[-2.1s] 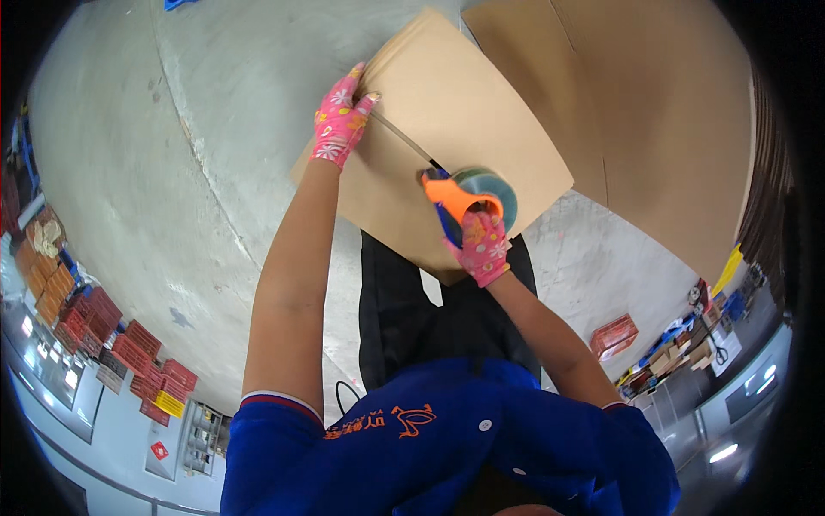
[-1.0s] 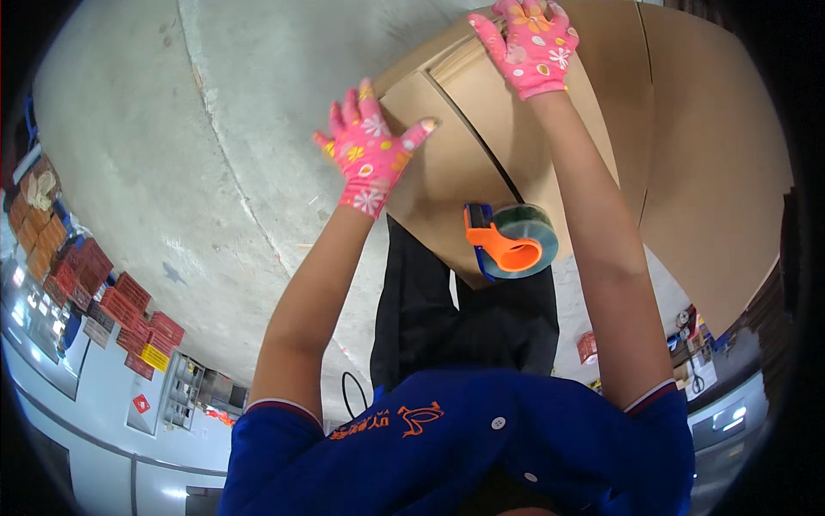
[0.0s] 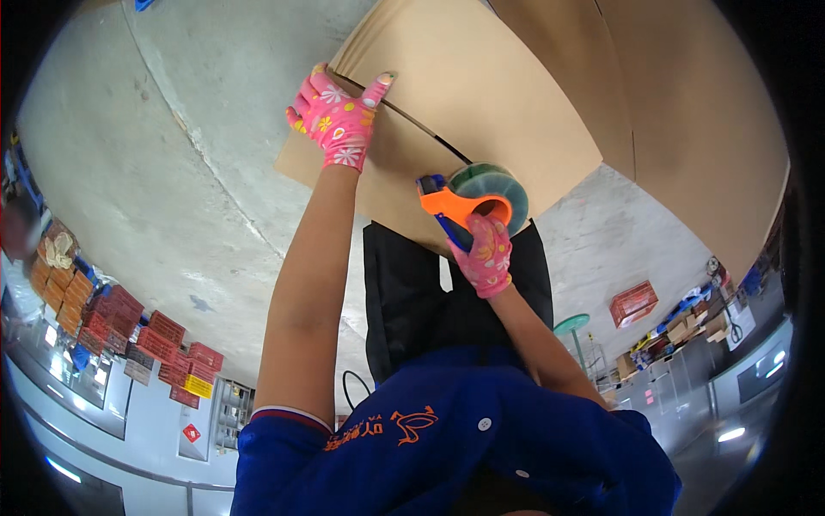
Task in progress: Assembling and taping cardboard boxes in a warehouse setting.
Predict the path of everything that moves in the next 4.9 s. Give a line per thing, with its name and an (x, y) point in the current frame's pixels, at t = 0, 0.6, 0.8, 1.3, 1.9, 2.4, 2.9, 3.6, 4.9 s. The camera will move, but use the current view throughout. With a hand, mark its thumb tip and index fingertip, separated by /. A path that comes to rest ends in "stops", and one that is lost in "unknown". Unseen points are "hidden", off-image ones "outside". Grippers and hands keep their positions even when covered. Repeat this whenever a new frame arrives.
orange and blue tape dispenser: (473, 204) (606, 147) (654, 56) (567, 37) (580, 41) (580, 103) (576, 194) (533, 252) (418, 117)
brown cardboard box: (441, 132) (434, 132) (447, 133) (434, 129) (424, 117) (424, 117) (409, 121) (396, 115) (396, 115)
left hand: (393, 82)/(322, 67) (386, 84)/(315, 70) (398, 81)/(326, 64) (399, 94)/(331, 57) (415, 92)/(348, 57) (402, 91)/(353, 60) (386, 82)/(336, 57) (427, 238)/(431, 220) (289, 28)/(305, 22)
right hand: (452, 240)/(467, 218) (623, 178)/(607, 156) (696, 65)/(668, 48) (585, 17)/(572, 26) (591, 25)/(585, 31) (639, 113)/(599, 81) (657, 240)/(583, 133) (551, 312)/(517, 230) (400, 160)/(414, 116)

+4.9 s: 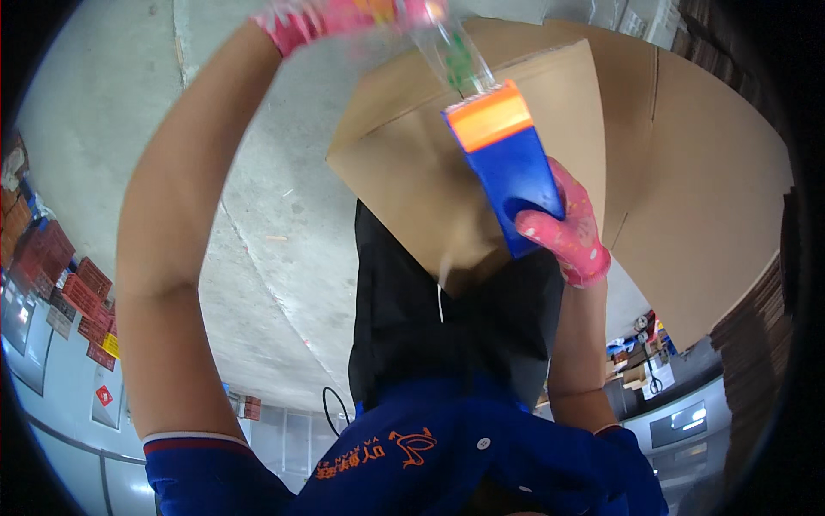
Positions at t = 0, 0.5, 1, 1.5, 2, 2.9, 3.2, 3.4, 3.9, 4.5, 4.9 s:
orange and blue tape dispenser: (508, 168) (507, 190) (501, 192) (511, 199) (498, 200) (474, 193) (471, 197) (476, 209) (515, 278) (510, 270) (514, 283)
brown cardboard box: (458, 155) (458, 155) (470, 138) (468, 136) (478, 156) (543, 201) (539, 200) (543, 198) (555, 230) (503, 204) (522, 210)
left hand: (430, 11)/(441, 12) outside (419, 59)/(401, 47) (472, 81)/(464, 57) (502, 111)/(535, 85) (481, 98)/(507, 54) (475, 82)/(494, 47) (480, 81)/(496, 46) (474, 72)/(484, 26) (484, 211)/(496, 174) (474, 208)/(486, 169)
right hand: (517, 222)/(517, 172) (524, 244)/(519, 193) (513, 253)/(513, 199) (523, 226)/(515, 195) (496, 190)/(493, 195) (479, 203)/(466, 197) (473, 203)/(465, 197) (483, 227)/(477, 211) (517, 290)/(519, 276) (512, 276)/(513, 270) (514, 298)/(514, 275)

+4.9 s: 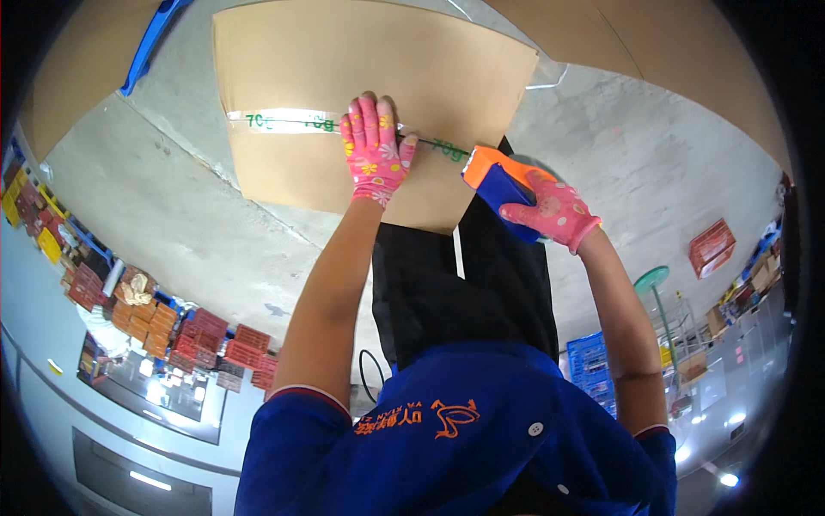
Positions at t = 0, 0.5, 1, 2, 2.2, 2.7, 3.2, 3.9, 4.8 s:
orange and blue tape dispenser: (507, 190) (484, 189) (527, 216) (483, 156) (486, 154) (475, 146) (487, 159) (510, 156) hidden
brown cardboard box: (367, 116) (344, 117) (345, 112) (304, 112) (335, 98) (332, 83) (325, 85) (344, 111) (269, 35)
left hand: (416, 136)/(384, 98) (475, 34)/(460, 38) (489, 39)/(458, 41) (247, 99)/(208, 102) (448, 168)/(395, 122) (459, 156)/(399, 127) (454, 155)/(400, 127) (357, 107)/(297, 95) unknown
right hand: (499, 208)/(516, 180) (488, 215)/(500, 187) (533, 244)/(541, 212) (481, 171)/(491, 157) (485, 169)/(496, 160) (470, 160)/(477, 142) (459, 153)/(473, 153) (475, 142)/(490, 145) (497, 96)/(491, 74)

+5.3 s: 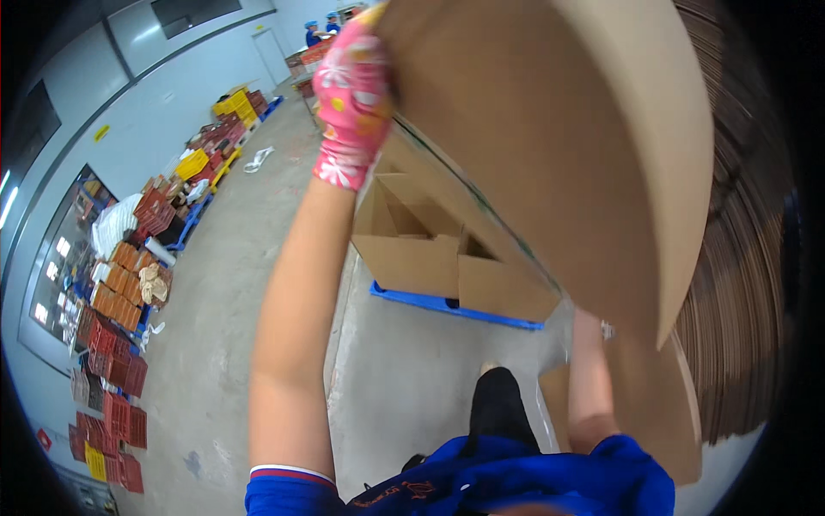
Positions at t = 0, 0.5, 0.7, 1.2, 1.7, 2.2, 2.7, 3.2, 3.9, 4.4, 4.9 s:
orange and blue tape dispenser: hidden (555, 200) (552, 283) (561, 411) (610, 459) (680, 446) (641, 449) (621, 487) outside outside outside
brown cardboard box: (541, 155) (454, 96) (454, 96) (454, 96) (454, 96) (454, 96) (454, 96) hidden hidden hidden hidden
brown cardboard box: (644, 400) (644, 400) (644, 400) (644, 400) (644, 400) (745, 377) (679, 423) (680, 408) (624, 477) (655, 509) hidden
left hand: (363, 38)/(379, 13) (432, 185)/(430, 177) (453, 249)/(453, 242) (440, 411)/(440, 409) (524, 431)/(527, 423) (640, 389)/(651, 366) (601, 366)/(598, 348) (560, 334)/(552, 326) (577, 476)/(580, 461) (577, 485)/(583, 470) (581, 493)/(576, 489)
right hand: (592, 245)/(596, 238) (552, 192)/(557, 200) (549, 275)/(554, 280) (565, 406)/(567, 408) (614, 456)/(611, 455) (682, 444)/(679, 437) (645, 446)/(637, 446) (625, 487)/(621, 479) outside outside outside

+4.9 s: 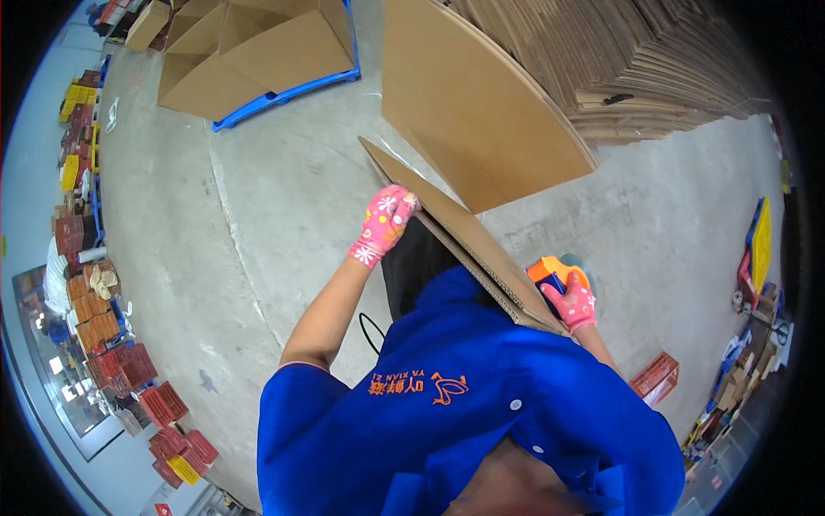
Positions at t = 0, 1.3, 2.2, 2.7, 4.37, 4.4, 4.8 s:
orange and blue tape dispenser: (557, 280) (409, 262) (352, 212) (345, 227) (254, 164) (245, 153) (305, 182)
brown cardboard box: (458, 239) (295, 222) (345, 218) (320, 235) (321, 210) (324, 204) (334, 209)
left hand: (414, 202)/(413, 202) (363, 253)/(359, 258) (352, 272)/(327, 258) (304, 302)/(305, 303) (284, 256)/(282, 259) stops
right hand: (543, 288)/(570, 277) (403, 265)/(409, 254) (341, 204)/(355, 210) (330, 237)/(356, 211) (253, 160)/(260, 163) (236, 142)/(242, 147) (289, 181)/(309, 183)

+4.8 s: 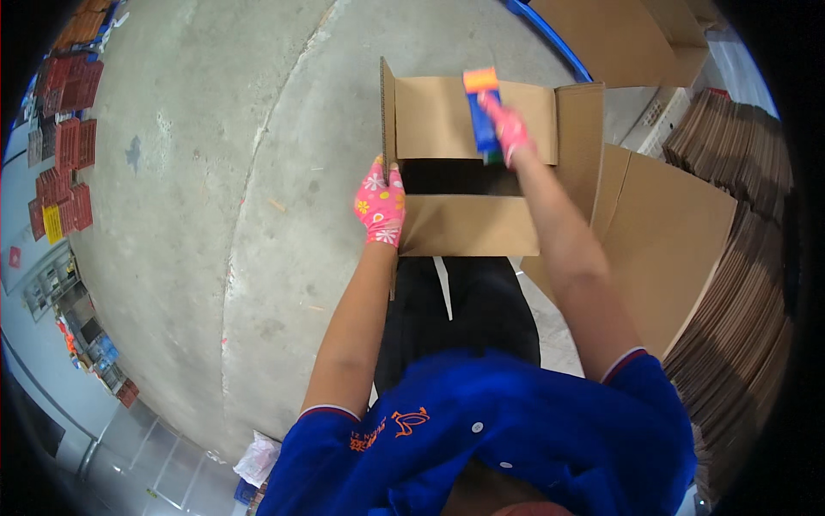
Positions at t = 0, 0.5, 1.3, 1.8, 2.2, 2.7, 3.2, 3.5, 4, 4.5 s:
orange and blue tape dispenser: (485, 114) (522, 219) (578, 216) (563, 190) (502, 182) (496, 195) (562, 163) (562, 170) (564, 175) (566, 183)
brown cardboard box: (480, 172) (477, 175) (457, 164) (461, 160) (456, 155) (458, 153) (459, 162) (458, 160) (452, 155) (449, 156)
left hand: (392, 169)/(379, 159) (399, 165)/(386, 157) (433, 172)/(396, 150) (431, 193)/(421, 161) (431, 157)/(420, 120) (466, 116)/(455, 84) (469, 117)/(457, 85) (462, 115)/(451, 85) stops
right hand: (479, 98)/(479, 114) (515, 233)/(520, 206) (587, 232)/(575, 209) (561, 188)/(563, 180) (471, 195)/(509, 182) (463, 203)/(490, 198) (550, 150)/(572, 165) (546, 158)/(568, 182) (542, 156)/(564, 183) (548, 163)/(565, 193)

